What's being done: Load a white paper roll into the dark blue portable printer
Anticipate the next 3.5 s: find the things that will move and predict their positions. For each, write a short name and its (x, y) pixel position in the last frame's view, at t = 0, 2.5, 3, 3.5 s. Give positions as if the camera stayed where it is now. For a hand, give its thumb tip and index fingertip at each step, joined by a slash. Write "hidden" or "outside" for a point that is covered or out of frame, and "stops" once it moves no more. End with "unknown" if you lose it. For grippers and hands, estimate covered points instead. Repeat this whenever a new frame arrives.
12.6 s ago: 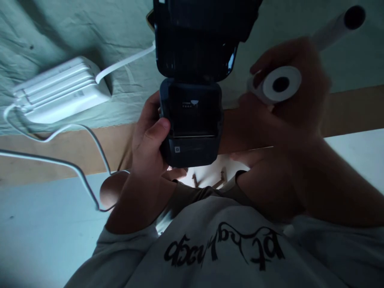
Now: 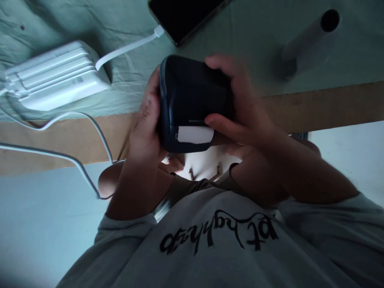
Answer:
white paper roll: hidden (266, 49) (255, 67) (242, 71)
left hand: (152, 88)/(165, 66) (174, 110)/(173, 82) (175, 110)/(172, 82) (172, 111)/(170, 80)
right hand: (207, 123)/(205, 66) (258, 80)/(259, 42) (236, 88)/(242, 60) (313, 37)/outside

